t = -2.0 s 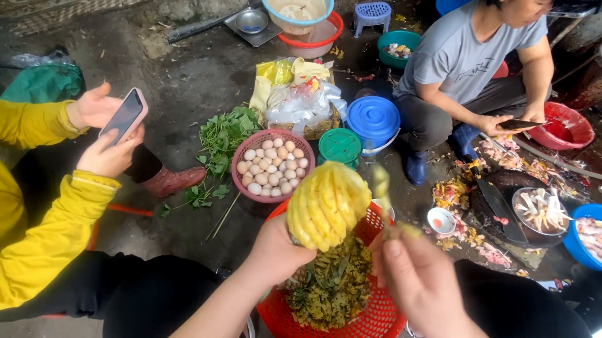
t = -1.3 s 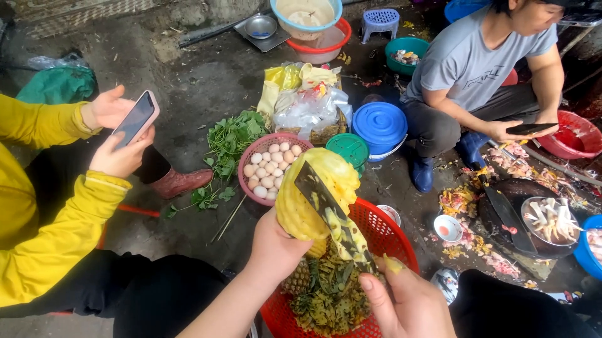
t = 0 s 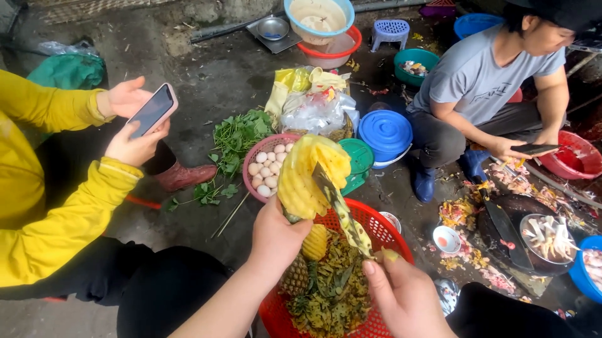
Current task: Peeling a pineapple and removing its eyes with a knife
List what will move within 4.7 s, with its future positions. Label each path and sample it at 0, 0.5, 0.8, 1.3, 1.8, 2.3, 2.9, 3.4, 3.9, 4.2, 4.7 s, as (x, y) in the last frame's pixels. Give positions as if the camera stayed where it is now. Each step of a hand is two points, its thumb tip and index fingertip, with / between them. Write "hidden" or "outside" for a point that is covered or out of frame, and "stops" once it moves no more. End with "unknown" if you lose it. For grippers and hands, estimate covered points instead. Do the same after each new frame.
peeled spiral-cut pineapple: (310, 177) (316, 177) (330, 186) (337, 193) (311, 167) (326, 180) (341, 218) (365, 250) (329, 242) (348, 251) (347, 252)
large knife with wooden handle: (350, 223) (343, 223) (341, 200) (343, 188) (388, 231) (408, 232) (443, 218) (515, 218) (525, 212) (513, 202) (500, 205)
left hand: (309, 221)/(300, 199) (313, 222)/(309, 202) (326, 230)/(323, 203) (334, 232)/(331, 209) (313, 209)/(296, 181) (317, 220)/(311, 206) (294, 217)/(297, 204) (324, 229)/(329, 230) (326, 275)/(322, 272) (347, 286)/(339, 279) (353, 276)/(342, 271)
right hand: (368, 267)/(381, 284) (363, 269)/(373, 258) (358, 249)/(368, 251) (359, 235)/(366, 225) (389, 261)/(367, 278) (413, 244)/(386, 263) (446, 239)/(416, 258) (521, 241)/(473, 253) (534, 242)/(479, 251) (524, 231)/(473, 243) (509, 230)/(467, 247)

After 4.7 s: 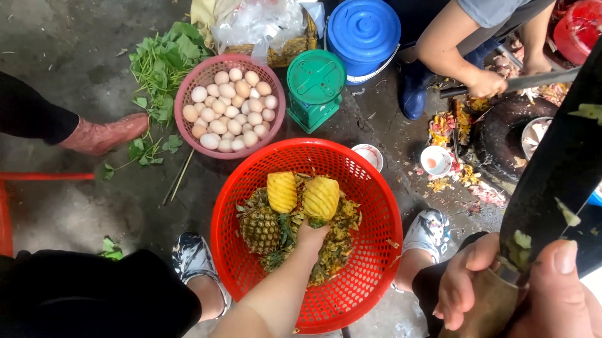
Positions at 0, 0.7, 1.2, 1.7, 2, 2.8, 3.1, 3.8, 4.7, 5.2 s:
peeled spiral-cut pineapple: (321, 199) (330, 224) (333, 249) (339, 260) stops
large knife with wooden handle: (546, 192) (543, 199) (380, 158) (373, 166) (412, 179) (445, 147) (430, 184) (278, 304) (285, 301) (269, 261)
pineapple with green skin and crown: (261, 228) (261, 228) (261, 228) (261, 228) (261, 228) (251, 220) (237, 223) (126, 261) (151, 215) (193, 214)
left hand: (329, 226)/(317, 220) (321, 256)/(315, 234) (306, 267)/(303, 246) (282, 260)/(273, 246) (260, 247)/(241, 240) (269, 226)/(234, 234) (251, 220)/(231, 211) (165, 297)/(121, 190) (186, 236)/(152, 177) (244, 224)/(173, 195)
right hand: (561, 252)/(470, 265) (561, 249)/(472, 262) (396, 220)/(398, 256) (382, 220)/(363, 242) (405, 216)/(378, 240) (445, 201)/(413, 225) (428, 226)/(396, 253) (293, 325)/outside (284, 298)/(275, 322) (270, 254)/(259, 278)

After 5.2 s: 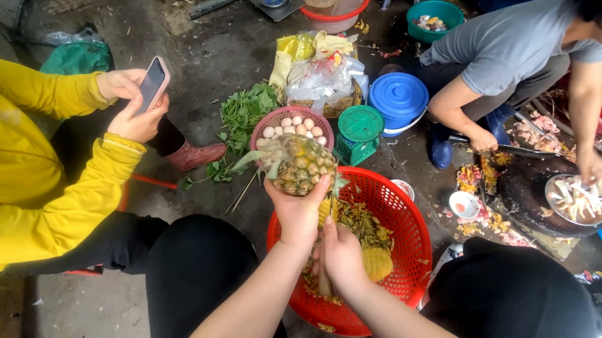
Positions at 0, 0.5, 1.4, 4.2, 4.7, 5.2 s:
large knife with wooden handle: (328, 225) (349, 198) (383, 175) hidden hidden hidden
pineapple with green skin and crown: (299, 165) (293, 164) (327, 212) hidden hidden (288, 182)
left hand: (325, 178)/(276, 167) (314, 192)/(274, 155) (294, 190)/(337, 191) unknown
right hand: (330, 219)/(319, 239) (361, 185)/(337, 209) (370, 193)/(359, 184) unknown

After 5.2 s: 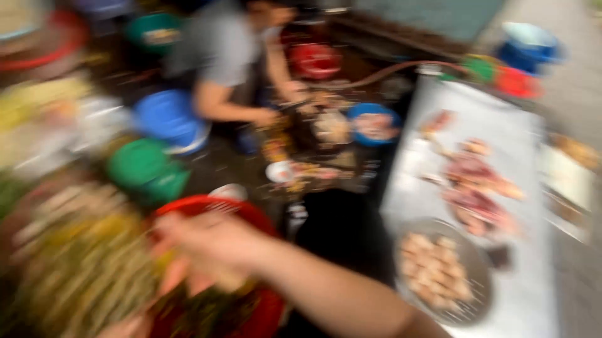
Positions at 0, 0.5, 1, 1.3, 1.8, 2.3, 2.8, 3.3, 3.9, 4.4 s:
large knife with wooden handle: hidden (172, 265) (146, 260) (140, 253) (156, 252) (186, 177) (168, 198) (152, 285) (150, 273) (168, 264)
pineapple with green skin and crown: (87, 272) (140, 230) (115, 232) (106, 237) (118, 236) (153, 236) (129, 258) (107, 247) (81, 250) (77, 256)
left hand: (172, 325)/(177, 308) (170, 268)/(160, 265) (144, 274)/(129, 263) (133, 282)/(120, 273) (143, 280)/(123, 267) (171, 303)/(132, 246) (48, 262)/(130, 228) (30, 268)/(112, 226) (10, 265)/(68, 235) (12, 268)/(67, 236)
right hand: (161, 223)/(156, 256) (210, 285)/(198, 236) (184, 280)/(177, 228) (172, 273)/(169, 220) (186, 277)/(186, 221) (189, 206)/(182, 214) (176, 226)/(183, 202) (194, 298)/(177, 241) (185, 287)/(172, 228) (207, 281)/(198, 223)

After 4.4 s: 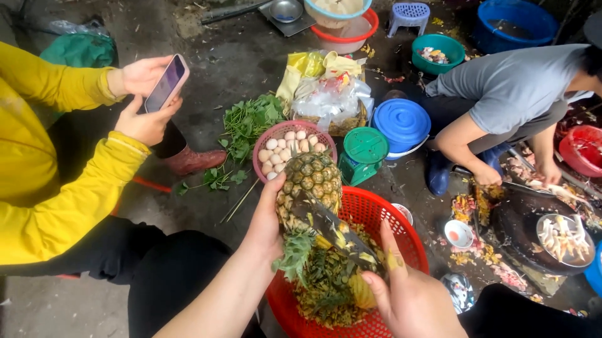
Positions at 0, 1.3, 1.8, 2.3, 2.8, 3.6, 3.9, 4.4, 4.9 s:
large knife with wooden handle: (346, 239) (345, 221) (354, 212) (339, 215) (343, 211) (357, 206) (374, 195) (353, 220) (321, 242)
pineapple with green skin and crown: (309, 192) (309, 198) (304, 207) (310, 199) (312, 204) (318, 220) (332, 235) (323, 210) (314, 191)
left hand: (283, 175)/(308, 172) (287, 176)/(319, 176) (278, 184)/(313, 180) (282, 178)/(316, 178) (287, 182)/(314, 180) (294, 196)/(324, 196) (313, 208)/(343, 210) (282, 180)/(318, 178) (287, 173)/(314, 171)
right hand: (367, 279)/(389, 225) (359, 256)/(378, 208) (376, 253)/(386, 209) (358, 257)/(375, 207) (357, 243)/(371, 203) (368, 226)/(366, 193) (380, 221)/(381, 188) (373, 262)/(375, 216) (349, 280)/(363, 227)

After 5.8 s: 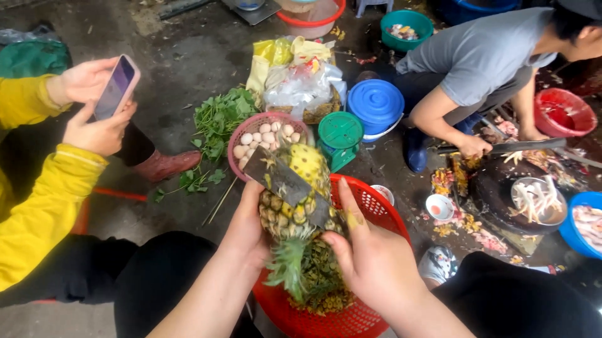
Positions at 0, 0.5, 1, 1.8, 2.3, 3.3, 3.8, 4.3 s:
large knife with wooden handle: (306, 199) (305, 201) (306, 214) (307, 212) (313, 180) (336, 204) (345, 218) (348, 192)
pineapple with green skin and crown: (294, 192) (294, 194) (278, 187) (271, 186) (286, 201) (287, 212) (286, 202) (286, 193)
left hand: (269, 172)/(307, 170) (268, 176)/(306, 173) (244, 172)/(277, 164) (236, 171)/(273, 164) (258, 181)/(295, 174) (254, 193)/(290, 181) (258, 182)/(292, 179) (241, 175)/(296, 167)
right hand: (327, 237)/(346, 182) (327, 241)/(343, 187) (333, 257)/(344, 202) (329, 249)/(338, 199) (328, 214)/(336, 169) (346, 231)/(341, 190) (351, 224)/(355, 189) (364, 235)/(360, 198)

